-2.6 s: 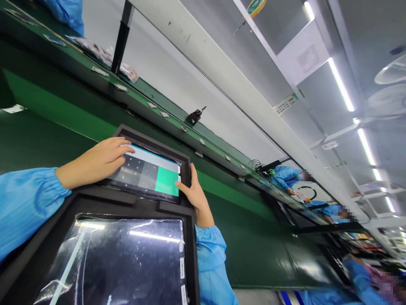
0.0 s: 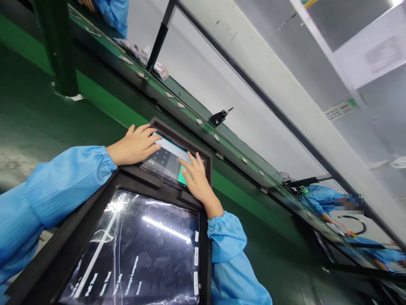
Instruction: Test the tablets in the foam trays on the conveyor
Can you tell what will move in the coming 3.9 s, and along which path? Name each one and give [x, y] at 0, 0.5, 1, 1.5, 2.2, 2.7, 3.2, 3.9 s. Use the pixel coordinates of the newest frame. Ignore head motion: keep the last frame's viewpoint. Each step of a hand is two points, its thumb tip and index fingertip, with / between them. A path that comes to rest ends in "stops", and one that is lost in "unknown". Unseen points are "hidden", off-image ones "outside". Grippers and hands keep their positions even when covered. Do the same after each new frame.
right hand: [180, 169]/[176, 160] [202, 173]/[216, 161] [196, 180]/[211, 160] [197, 178]/[212, 160] [196, 179]/[209, 161] [198, 176]/[210, 160] [167, 217]/[162, 202] [136, 259]/[124, 237]

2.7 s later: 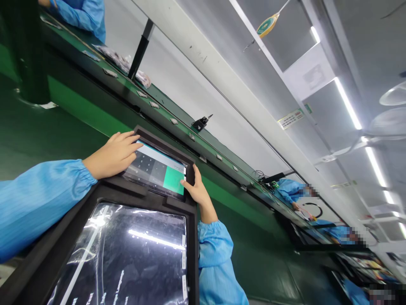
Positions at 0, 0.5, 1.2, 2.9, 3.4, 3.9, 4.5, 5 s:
black foam tray with two tablets: [140, 212] [141, 208] [137, 209] hidden [238, 198] [228, 191] stops
black foam tray with two tablets: hidden hidden hidden hidden [132, 198] [133, 203] [139, 216] [143, 216]
left hand: [134, 151]/[141, 146] [137, 154]/[146, 154] [142, 157]/[145, 153] unknown
right hand: [182, 179]/[193, 164] [152, 222]/[147, 208] [121, 269]/[108, 249] unknown

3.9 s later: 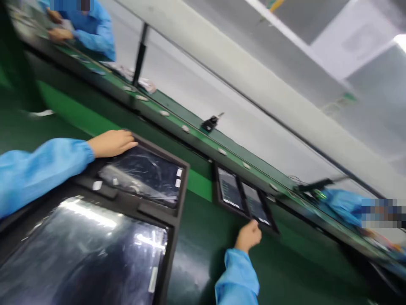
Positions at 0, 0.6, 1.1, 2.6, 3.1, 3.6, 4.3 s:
black foam tray with two tablets: [117, 212] [125, 228] [129, 229] [92, 222] stops
right hand: [250, 215]/[245, 215] [65, 217]/[70, 199] [61, 212]/[79, 195] [132, 159]/[128, 160] [169, 182]/[167, 181] [166, 174]/[164, 185] [113, 159]/[119, 161]

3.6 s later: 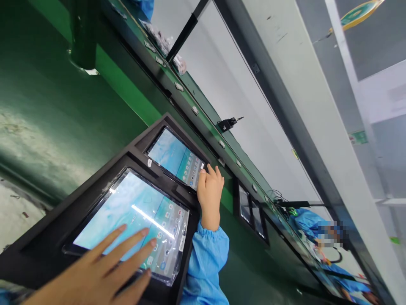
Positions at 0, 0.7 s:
left hand: [136, 292]/[148, 276] [112, 235]/[132, 213]
right hand: [202, 171]/[195, 177] [165, 147]/[164, 147]

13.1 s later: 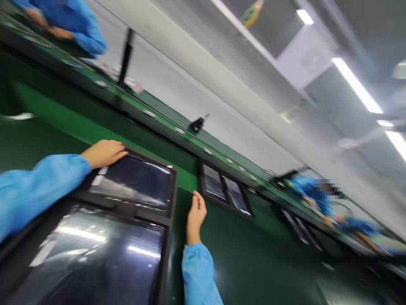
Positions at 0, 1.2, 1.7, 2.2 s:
right hand: [195, 195]/[190, 192] outside/[132, 271] outside/[141, 274] unknown

